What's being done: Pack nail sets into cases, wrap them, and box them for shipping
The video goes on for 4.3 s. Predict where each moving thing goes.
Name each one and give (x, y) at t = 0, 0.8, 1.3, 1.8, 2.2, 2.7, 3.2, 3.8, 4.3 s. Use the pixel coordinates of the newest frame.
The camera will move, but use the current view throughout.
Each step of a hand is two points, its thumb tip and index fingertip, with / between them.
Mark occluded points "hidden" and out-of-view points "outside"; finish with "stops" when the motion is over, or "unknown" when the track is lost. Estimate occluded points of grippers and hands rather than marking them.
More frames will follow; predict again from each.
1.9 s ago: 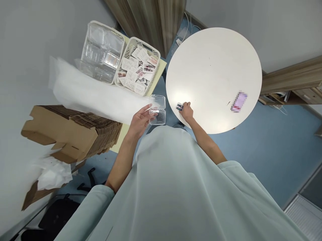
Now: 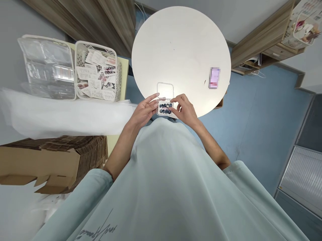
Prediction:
clear plastic hinged case: (165, 102) (164, 106) (163, 108) (161, 107) (161, 102) (166, 99) (164, 98) (156, 98) (157, 100)
card of dark press-on nails: (165, 108) (164, 114) (162, 115) (160, 106) (160, 102) (165, 99) (164, 100) (155, 98) (156, 100)
left hand: (160, 103)/(160, 93) (158, 110)/(159, 99) (157, 110)/(159, 100) (151, 98)/(157, 95) (154, 97)/(156, 89) (158, 101)/(157, 90) (158, 103)/(154, 93) (152, 102)/(151, 97) (154, 106)/(154, 101)
right hand: (167, 107)/(169, 103) (173, 91)/(172, 93) (172, 92)/(172, 93) (166, 112)/(170, 109) (165, 111)/(173, 106) (167, 105)/(172, 104) (165, 104)/(171, 104) (159, 102)/(160, 102) (161, 104)/(161, 104)

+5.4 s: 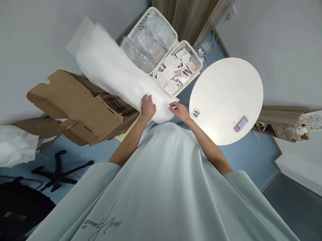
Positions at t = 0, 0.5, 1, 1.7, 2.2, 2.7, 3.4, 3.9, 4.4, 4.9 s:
clear plastic hinged case: (196, 113) (196, 113) (196, 113) (196, 113) (196, 113) (196, 113) (198, 112) (197, 112) (207, 124) (204, 122)
card of dark press-on nails: (196, 113) (196, 113) (196, 113) hidden hidden hidden (193, 111) (193, 111) (203, 124) (199, 121)
white foam wrapping sheet: (123, 75) (116, 71) (116, 69) (203, 93) (236, 117) (231, 115) (228, 99) (227, 101) (230, 110) (232, 107)
left hand: (158, 104)/(153, 95) (152, 103)/(155, 101) (158, 105)/(161, 104) (188, 104)/(178, 93) (214, 113)/(212, 103) (212, 109)/(213, 105) (197, 114)/(198, 109) (193, 115)/(196, 107) (202, 126)/(207, 121) (199, 123)/(203, 118)
right hand: (170, 108)/(168, 106) (165, 110)/(164, 109) (162, 102)/(166, 99) (224, 112)/(219, 115) (232, 125)/(228, 128) (218, 127)/(218, 128) (217, 117)/(215, 118) (219, 121)/(218, 121) (216, 128)/(214, 129) (213, 117)/(212, 113)

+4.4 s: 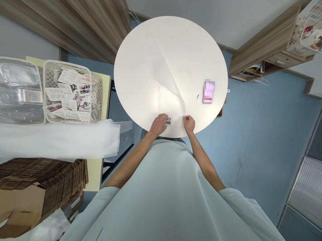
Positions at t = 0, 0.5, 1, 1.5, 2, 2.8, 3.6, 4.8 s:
clear plastic hinged case: (168, 120) (162, 120) (162, 120) (162, 120) (164, 127) (159, 127) hidden hidden
card of dark press-on nails: (168, 120) (163, 120) (162, 120) (163, 120) (164, 126) (159, 127) hidden hidden
white foam wrapping sheet: (167, 92) (163, 89) (168, 91) (165, 89) (166, 88) (158, 88) (154, 88) (154, 89)
left hand: (165, 125)/(169, 116) (159, 124)/(162, 116) (159, 124)/(162, 116) (160, 125)/(163, 115) (162, 132)/(164, 122) (157, 128)/(158, 122) (158, 120)/(158, 124) (156, 124)/(156, 126)
right hand: (185, 116)/(184, 118) (169, 108)/(167, 104) (177, 93)/(182, 85) (178, 119)/(180, 113) (180, 128)/(181, 126) (161, 128)/(162, 130) (159, 132)/(157, 130) (164, 125)/(168, 125)

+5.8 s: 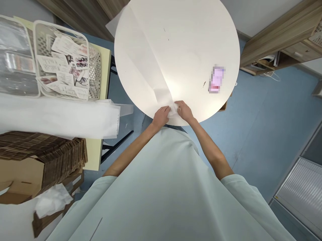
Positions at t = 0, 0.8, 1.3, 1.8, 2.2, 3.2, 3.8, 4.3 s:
white foam wrapping sheet: (148, 67) (147, 69) (173, 69) (176, 67) (178, 67) (176, 70) (173, 70) (179, 76)
left hand: (166, 116)/(171, 108) (160, 84)/(153, 77) (171, 75)/(171, 67) (172, 74)/(172, 68) (174, 73)/(170, 63) (176, 103)/(173, 107) (174, 100)/(172, 95) (174, 111)/(177, 103)
right hand: (178, 109)/(173, 105) (178, 113)/(173, 112) (186, 115)/(181, 111) (186, 117)/(180, 112) (188, 117)/(180, 111) (183, 105)/(182, 103) (182, 102)/(180, 97) (175, 113)/(174, 103)

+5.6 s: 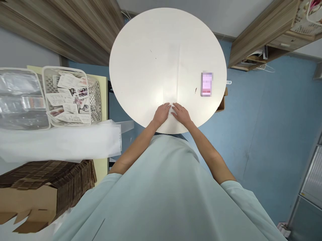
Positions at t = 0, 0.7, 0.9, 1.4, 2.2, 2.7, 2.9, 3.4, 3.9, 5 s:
white foam wrapping sheet: (171, 87) (168, 94) (168, 93) (167, 90) (167, 105) (166, 100) (167, 98) (168, 109) (167, 103) (168, 110)
left hand: (167, 110)/(172, 106) (167, 118)/(166, 115) (165, 113)/(163, 116) (165, 111)/(168, 102) (168, 122)/(166, 117) (163, 111)/(161, 105) (163, 111)/(166, 106) (168, 125)/(167, 116) (165, 111)/(162, 114) (167, 115)/(165, 114)
right hand: (172, 112)/(170, 108) (170, 116)/(170, 113) (172, 111)/(172, 109) (172, 109)/(168, 102) (170, 121)/(170, 116) (171, 109)/(171, 103) (170, 112)/(168, 106) (171, 125)/(169, 116) (172, 108)/(173, 107) (170, 114)/(171, 111)

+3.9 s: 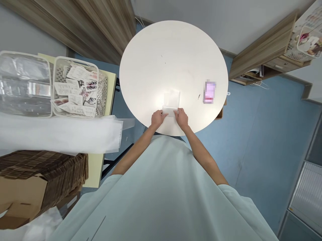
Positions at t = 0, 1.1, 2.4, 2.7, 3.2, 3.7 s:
white foam wrapping sheet: (171, 106) (171, 113) (155, 108) (145, 104) stops
left hand: (168, 114)/(164, 116) (169, 117)/(167, 116) (152, 109)/(149, 109) (143, 106)/(142, 107) (136, 124)/(137, 123) (111, 147)/(110, 147)
right hand: (174, 111)/(175, 110) (172, 117)/(173, 113) (157, 113)/(160, 115) (148, 110)/(151, 112) (158, 116)/(158, 117) (141, 133)/(142, 133)

